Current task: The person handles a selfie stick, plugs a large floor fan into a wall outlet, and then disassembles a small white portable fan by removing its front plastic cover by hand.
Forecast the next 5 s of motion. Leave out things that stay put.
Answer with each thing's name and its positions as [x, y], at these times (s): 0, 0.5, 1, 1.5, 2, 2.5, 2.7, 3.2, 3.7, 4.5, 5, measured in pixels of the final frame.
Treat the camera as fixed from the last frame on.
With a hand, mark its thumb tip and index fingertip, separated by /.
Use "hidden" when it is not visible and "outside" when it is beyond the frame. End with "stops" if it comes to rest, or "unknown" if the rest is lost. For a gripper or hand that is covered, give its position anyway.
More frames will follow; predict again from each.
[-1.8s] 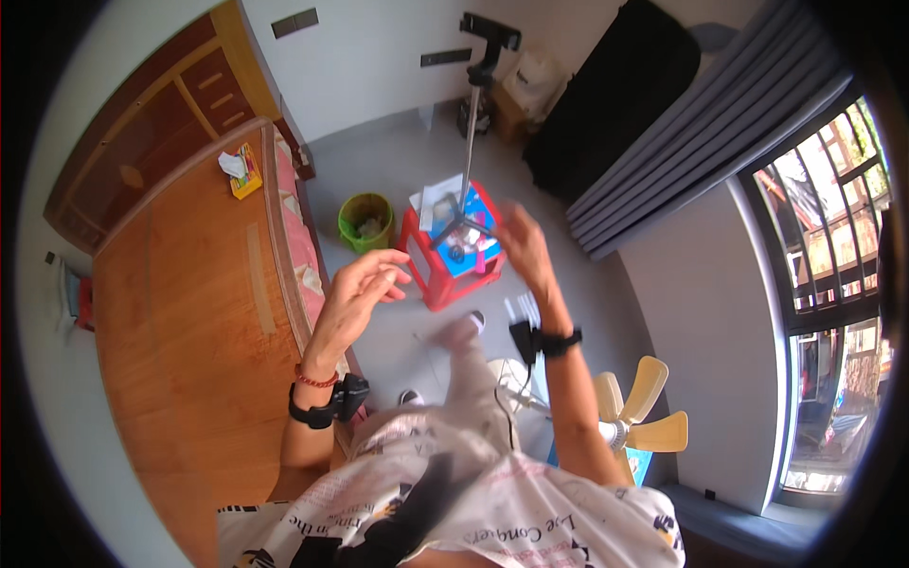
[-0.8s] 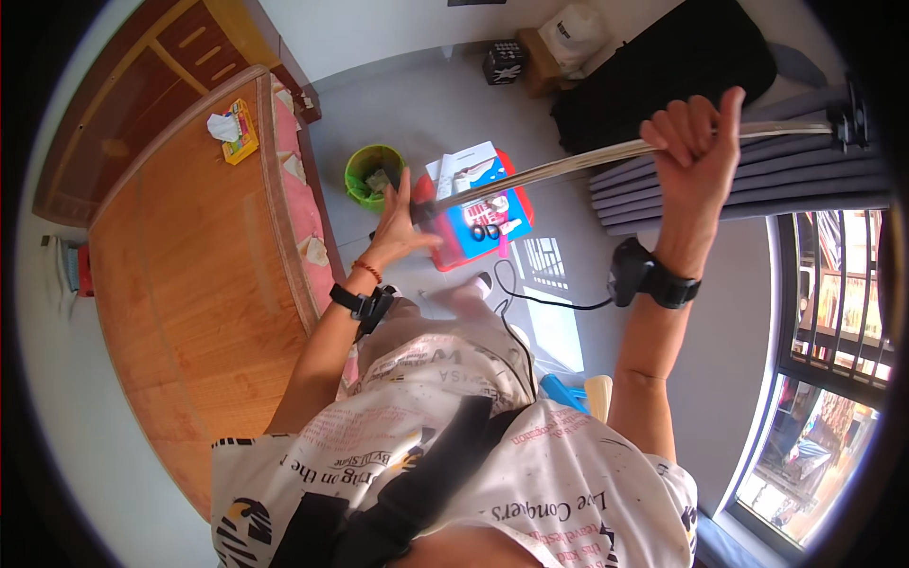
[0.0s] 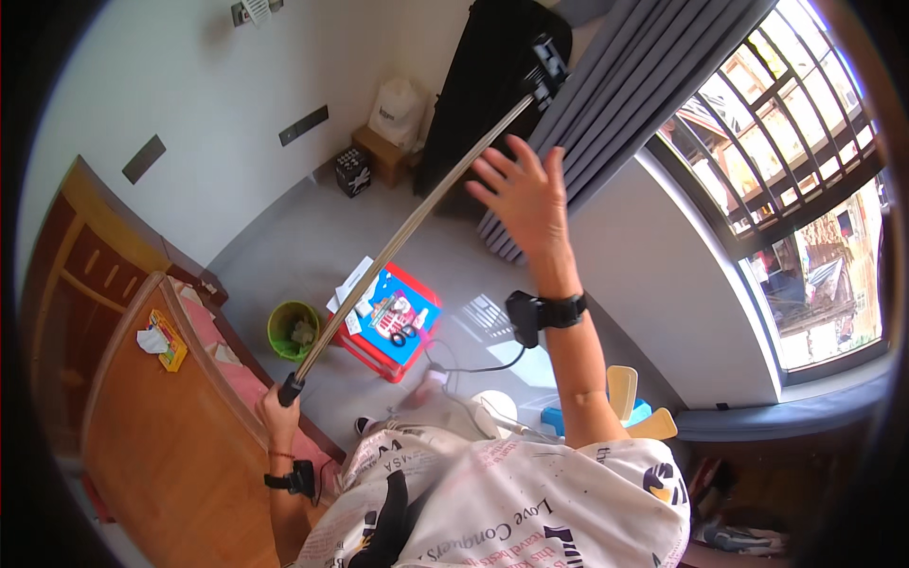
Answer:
black telescopic selfie stick: [402, 236] [393, 292] [384, 304] [373, 336] [365, 352] [362, 361] [363, 370] [365, 382] [363, 374] [373, 421] [379, 423]
left hand: [295, 389]/[286, 394] [304, 411]/[297, 416] [325, 436]/[315, 438] [349, 439]/[331, 443] [378, 423]/[361, 430] [344, 426]/[333, 424] [339, 431]/[326, 431] [358, 450]/[337, 448] [348, 419]/[338, 415] [327, 440]/[325, 434] [336, 441]/[333, 437]
right hand: [556, 149]/[510, 138] [573, 95]/[545, 96] [521, 130]/[502, 144] [501, 176]/[485, 191] [450, 222]/[436, 243] [467, 245]/[472, 232] [435, 279]/[440, 261] [440, 272]/[460, 280] [459, 262]/[463, 250] [445, 411]/[461, 397] [439, 415]/[460, 403]

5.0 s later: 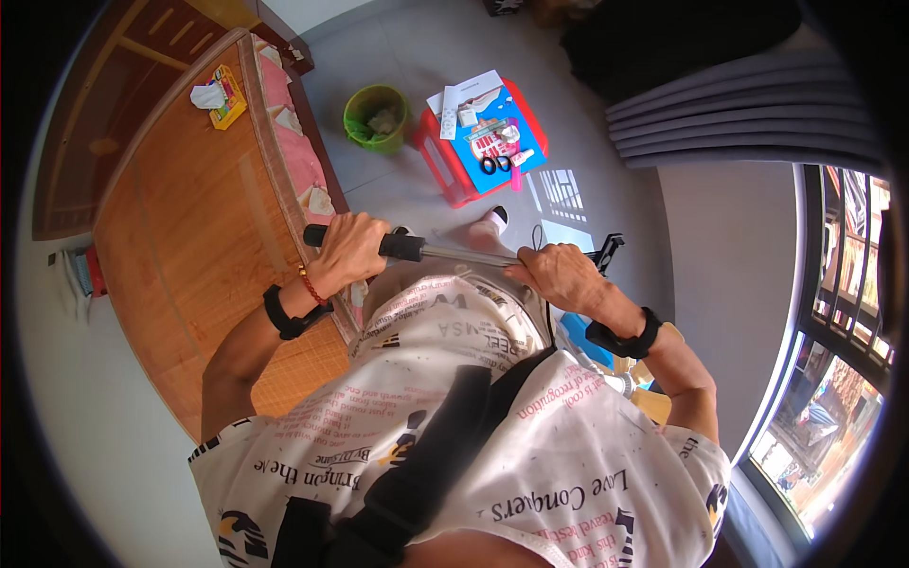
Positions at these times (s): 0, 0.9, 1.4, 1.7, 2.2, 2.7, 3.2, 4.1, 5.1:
black telescopic selfie stick: [454, 253] [475, 242] [476, 272] [473, 254] [462, 270] [462, 287] [461, 274] [474, 230] [474, 171]
left hand: [377, 248]/[375, 241] [396, 255]/[391, 246] [394, 287]/[388, 277] [402, 277]/[392, 268] [383, 286]/[376, 281] [389, 303]/[384, 291] [469, 281]/[468, 263] [459, 245]/[446, 235] [484, 189]/[462, 213]
right hand: [509, 270]/[533, 269] [592, 192]/[594, 182] [583, 214]/[602, 231] [587, 195]/[596, 192] [545, 272]/[551, 262] [543, 262]/[525, 265] [486, 266]/[469, 228] [493, 185]/[473, 171] [550, 120]/[543, 111]

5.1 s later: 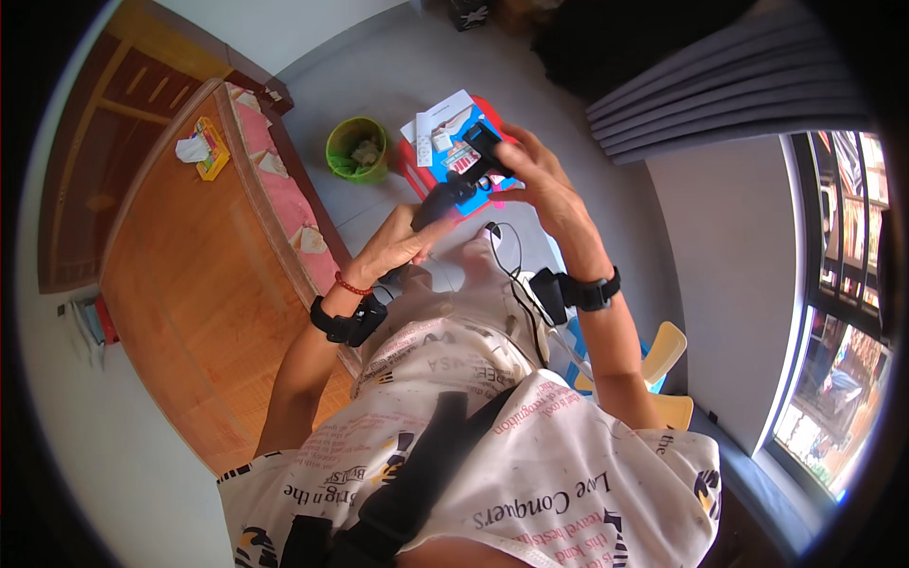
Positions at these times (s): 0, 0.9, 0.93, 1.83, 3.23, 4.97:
black telescopic selfie stick: [438, 204] [441, 215] [441, 215] [440, 211] [428, 246] [455, 162]
left hand: [450, 222]/[433, 246] [456, 230]/[429, 231] [456, 229]/[429, 231] [456, 220]/[425, 206] [412, 196]/[423, 271] [416, 236]/[417, 240]
right hand: [503, 143]/[503, 131] [460, 212]/[487, 140] [461, 212]/[487, 140] [462, 216]/[500, 115] [497, 120]/[495, 157] [438, 179]/[454, 175]

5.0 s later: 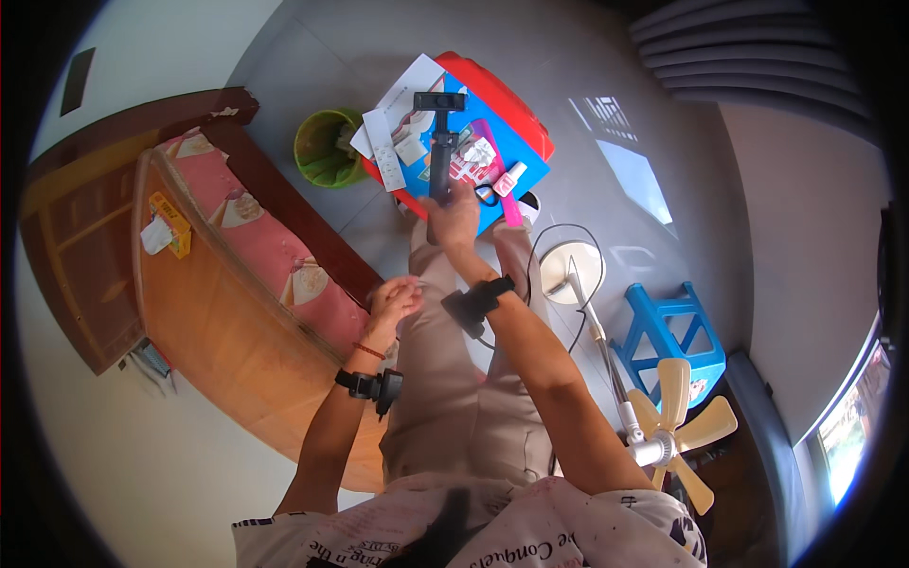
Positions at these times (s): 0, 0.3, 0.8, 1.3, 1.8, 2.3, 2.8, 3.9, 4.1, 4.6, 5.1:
black telescopic selfie stick: [440, 168] [442, 199] [405, 209] [426, 200] [425, 210] [417, 216] [405, 221] [411, 226] [416, 222] [426, 227] [431, 225]
left hand: [409, 284]/[415, 281] [369, 178]/[380, 166] [388, 167]/[420, 168] [385, 149]/[434, 153] [410, 160]/[435, 172] [408, 163]/[422, 173] [382, 157]/[391, 172] [388, 156]/[411, 166] [394, 160]/[425, 169] [434, 193]/[422, 162] [441, 221]/[440, 162]
right hand: [421, 203]/[444, 186] [427, 225]/[431, 224] [410, 223]/[400, 250] [415, 230]/[430, 232] [419, 248]/[436, 233] [418, 261]/[418, 252] [424, 271]/[441, 246] [455, 284]/[432, 274] [437, 292]/[425, 272] [435, 277]/[437, 280] [431, 287]/[444, 274]

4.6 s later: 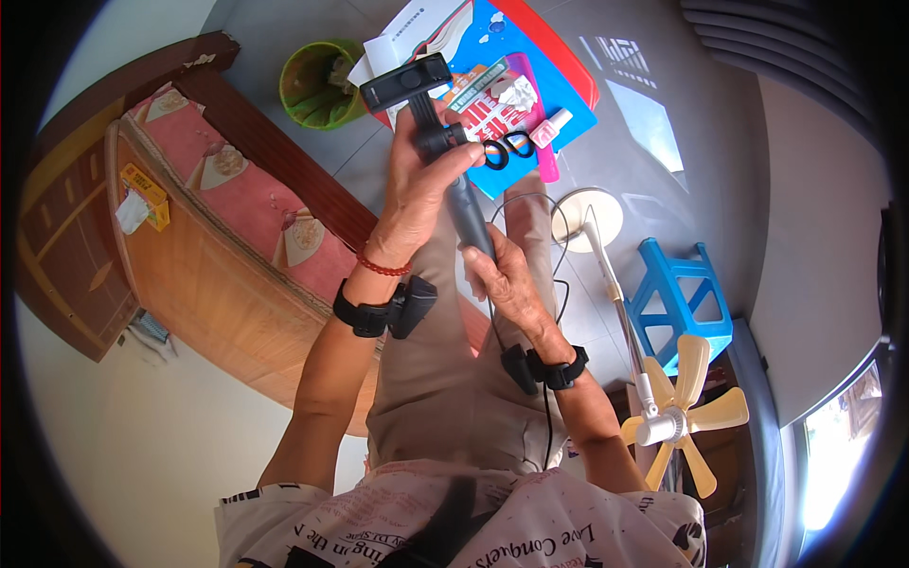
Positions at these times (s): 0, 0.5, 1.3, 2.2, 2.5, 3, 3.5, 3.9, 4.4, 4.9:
black telescopic selfie stick: [454, 187] [461, 185] [481, 198] [473, 219] [479, 235] [478, 237] [484, 224] [487, 222] [488, 235] [486, 239]
left hand: [470, 147]/[451, 102] [483, 189]/[477, 105] [490, 226]/[491, 140] [485, 257]/[491, 175] [496, 272]/[509, 191] [494, 270]/[518, 203] [499, 255]/[513, 188] [496, 247]/[504, 179] [497, 265]/[514, 223] [439, 168]/[498, 165]
right hand: [464, 250]/[461, 246] [458, 261]/[471, 240] [504, 215]/[513, 213] [489, 246]/[493, 230] [500, 248]/[507, 235] [516, 242]/[518, 216] [529, 217]/[525, 212] [518, 218]/[527, 201] [544, 179]/[540, 155] [503, 266]/[495, 245]

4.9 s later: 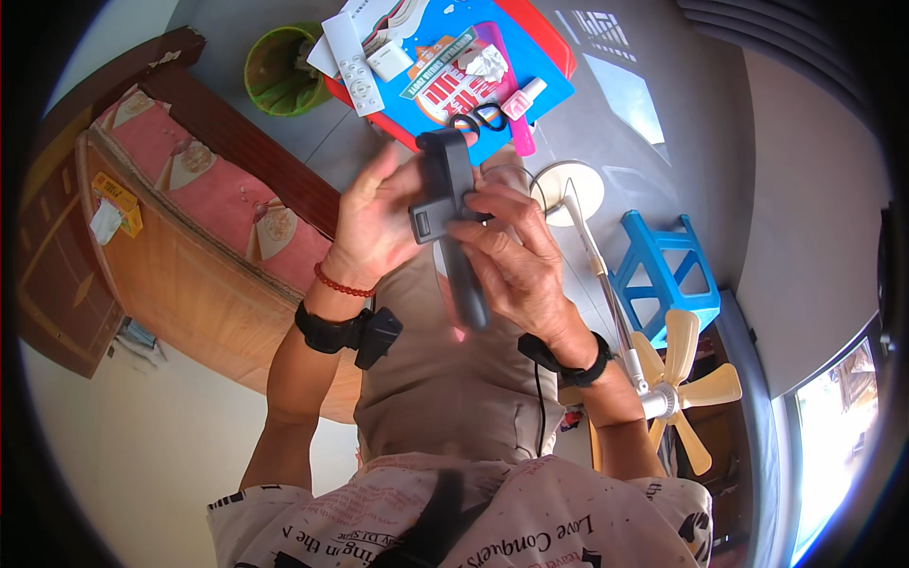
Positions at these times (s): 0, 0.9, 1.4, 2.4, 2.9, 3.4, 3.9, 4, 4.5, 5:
black telescopic selfie stick: [453, 220] [442, 95] [458, 73] stops
red plastic stool: [452, 68] [452, 68] [437, 53] [465, 57] [498, 58] [484, 57] [505, 59] stops
green lined waste bin: [286, 71] [286, 71] [286, 71] [286, 71] [286, 71] [286, 71] [286, 71] [286, 71] [263, 107] [307, 76]
left hand: [397, 147]/[464, 139] [346, 113]/[341, 97] [332, 99]/[341, 111] [392, 71]/[401, 81] [430, 59]/[433, 65] [414, 55]/[418, 63] [315, 135]/[324, 140] [300, 148]/[306, 153] [283, 137]/[283, 136] [312, 103]/[312, 98]
right hand: [475, 248]/[463, 227] [429, 138]/[480, 87] [494, 148]/[504, 111] [556, 6]/[550, 9] [584, 17]/[580, 20] [584, 25]/[573, 24] [521, 182]/[528, 176] [464, 216]/[466, 207] [375, 274]/[394, 241] [380, 270]/[396, 238]

